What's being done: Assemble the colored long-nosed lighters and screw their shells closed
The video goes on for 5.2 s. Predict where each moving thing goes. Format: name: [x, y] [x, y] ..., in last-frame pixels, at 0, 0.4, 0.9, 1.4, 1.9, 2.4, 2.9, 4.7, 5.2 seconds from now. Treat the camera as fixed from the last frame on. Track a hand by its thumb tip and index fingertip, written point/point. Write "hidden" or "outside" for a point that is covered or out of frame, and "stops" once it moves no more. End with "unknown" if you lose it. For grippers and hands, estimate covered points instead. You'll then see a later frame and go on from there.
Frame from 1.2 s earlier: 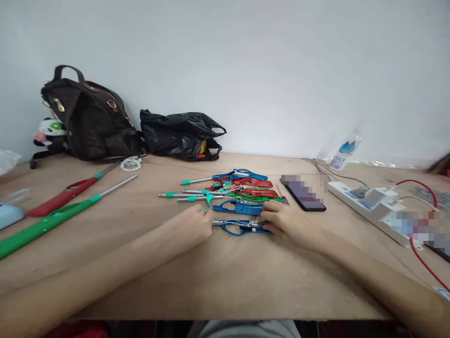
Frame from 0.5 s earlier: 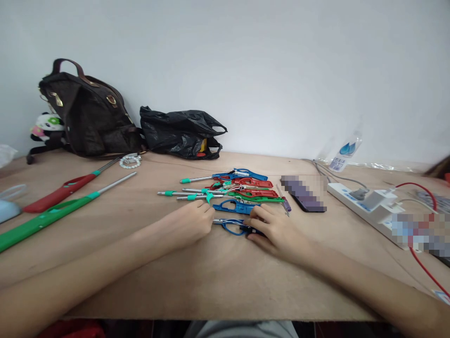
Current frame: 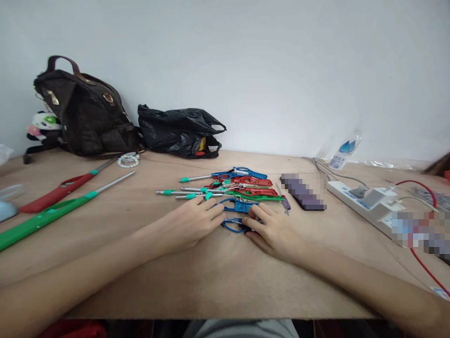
small green lighter trigger: hidden hidden hidden hidden hidden hidden hidden [212, 208] [237, 222]
left hand: [211, 224]/[223, 219] [219, 225]/[234, 222] [221, 224]/[232, 224] [229, 222]/[231, 224] [228, 222]/[230, 225] [229, 223]/[231, 225] [228, 221]/[230, 221] [213, 207]/[212, 211] [236, 220]/[238, 222]
right hand: [247, 232]/[243, 225] [248, 230]/[243, 226] [250, 227]/[248, 227] [253, 223]/[253, 228] [253, 222]/[253, 228] [252, 223]/[253, 229] [254, 224]/[254, 230] [255, 220]/[254, 228] [255, 219]/[254, 227]

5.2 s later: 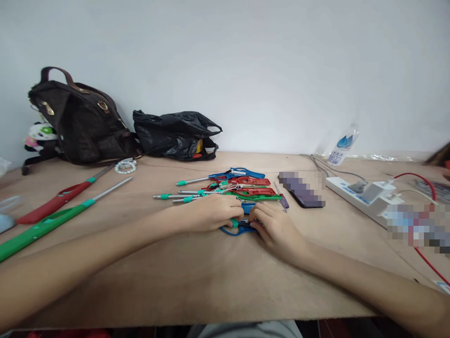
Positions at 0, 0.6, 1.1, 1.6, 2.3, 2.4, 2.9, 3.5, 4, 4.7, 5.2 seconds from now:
left hand: [234, 222]/[235, 224] [237, 222]/[241, 228] [235, 222]/[240, 229] [239, 222]/[242, 227] [240, 223]/[241, 229] [239, 222]/[241, 228] [237, 222]/[234, 230] [238, 223]/[232, 230] [221, 224]/[236, 220] [219, 218]/[229, 214] [213, 209]/[220, 206]
right hand: [252, 220]/[252, 228] [253, 219]/[252, 226] [252, 219]/[251, 225] [251, 221]/[251, 226] [253, 222]/[252, 227] [252, 222]/[252, 227] [250, 224]/[249, 232] [251, 232]/[248, 241] [251, 226]/[249, 235] [257, 210]/[252, 210] [261, 211]/[259, 209]

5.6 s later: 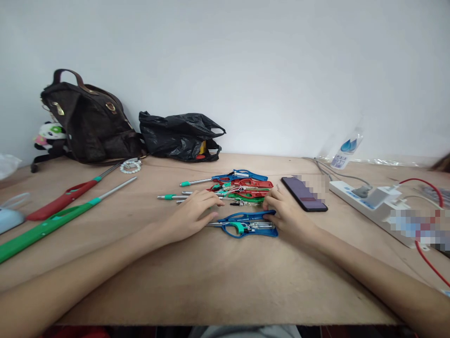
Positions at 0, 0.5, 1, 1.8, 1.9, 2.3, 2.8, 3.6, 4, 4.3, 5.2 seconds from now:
blue lighter shell cover: [245, 216] [247, 207] [247, 218] [249, 225] stops
left hand: [218, 213]/[224, 210] [218, 205]/[222, 205] [220, 211]/[223, 211] [222, 224]/[225, 224] [221, 224]/[225, 224] [220, 224]/[222, 224] [221, 223]/[222, 225] [220, 225]/[222, 225] [221, 225]/[221, 224] [219, 226]/[220, 224] [222, 225]/[226, 225]
right hand: [270, 213]/[266, 213] [279, 218]/[272, 210] [258, 226]/[259, 217] [260, 233]/[261, 227] [259, 233]/[261, 227] [258, 233]/[261, 227] [258, 232]/[260, 227] stops

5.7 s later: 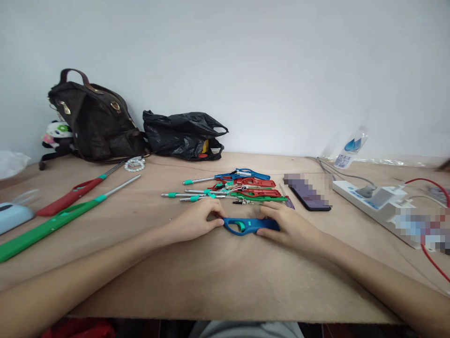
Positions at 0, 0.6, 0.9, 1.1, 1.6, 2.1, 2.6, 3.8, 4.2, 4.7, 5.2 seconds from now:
blue long-nosed lighter: [239, 226] [239, 226] [239, 226] [240, 226] [239, 227] [239, 227] [239, 225] [239, 220] [237, 217] [242, 223] [249, 219]
blue lighter shell cover: [251, 224] [251, 224] [251, 223] [252, 224] [251, 225] [251, 225] [250, 224] [251, 219] [248, 216] [247, 222] [252, 219]
left hand: [223, 221]/[226, 222] [223, 219]/[227, 222] [224, 219]/[227, 222] [225, 218]/[228, 222] [225, 219]/[226, 224] [223, 220]/[226, 222] [224, 217]/[227, 220] [222, 217]/[227, 220] [222, 213]/[228, 216] [230, 223]/[240, 220] [233, 221]/[240, 209]
right hand: [258, 230]/[264, 227] [258, 231]/[262, 226] [259, 230]/[261, 224] [259, 230]/[263, 226] [258, 231]/[262, 228] [258, 231]/[263, 228] [258, 230]/[261, 226] [259, 227]/[257, 224] [263, 223]/[260, 222] [249, 230]/[249, 226] [262, 222]/[259, 228]

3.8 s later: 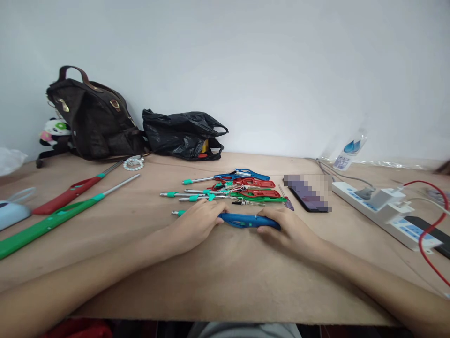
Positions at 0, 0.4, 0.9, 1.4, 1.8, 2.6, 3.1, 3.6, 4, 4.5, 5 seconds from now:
blue long-nosed lighter: [238, 221] [236, 217] [241, 224] [248, 219] [255, 212] [244, 222] [239, 219] [233, 218] [233, 222] [230, 226] [229, 224]
blue lighter shell cover: [250, 220] [247, 216] [246, 223] [251, 219] [259, 213] [247, 222] [242, 218] [246, 217] [246, 223] [245, 232] [241, 227]
left hand: [221, 217]/[226, 220] [221, 213]/[227, 216] [229, 223]/[239, 221] [232, 221]/[240, 210] [213, 201]/[213, 197] [235, 223]/[226, 224] [234, 220]/[223, 226] [216, 214]/[208, 222] [220, 226]/[226, 221] [227, 232]/[247, 231] [230, 231]/[243, 226]
right hand: [258, 227]/[256, 225] [262, 223]/[259, 223] [248, 231]/[248, 227] [261, 222]/[258, 228] [265, 215]/[265, 219] [262, 224]/[258, 230] [254, 217]/[252, 225] [257, 222]/[259, 225] [253, 220]/[259, 233] [271, 204]/[270, 207] [294, 212]/[289, 216]

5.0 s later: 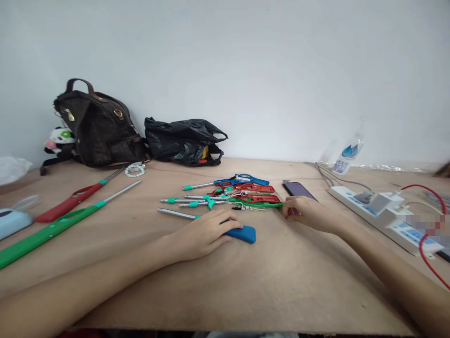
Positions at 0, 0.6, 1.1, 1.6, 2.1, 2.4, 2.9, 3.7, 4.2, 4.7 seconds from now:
blue long-nosed lighter: [229, 230] [226, 225] [227, 235] [212, 226] [216, 224] stops
left hand: [230, 237]/[243, 232] [229, 233]/[241, 228] [234, 240]/[240, 234] [235, 260]/[242, 260] [240, 268]/[245, 260] [241, 267]/[246, 257] [241, 263]/[246, 256] [240, 261]/[246, 257] stops
right hand: [294, 217]/[289, 221] [286, 214]/[288, 221] [274, 223]/[273, 228] [263, 226]/[262, 235] [256, 230]/[253, 238] [256, 231]/[257, 238] [256, 233]/[256, 241] [250, 230]/[254, 237] [252, 231]/[255, 236] [254, 233]/[251, 237]

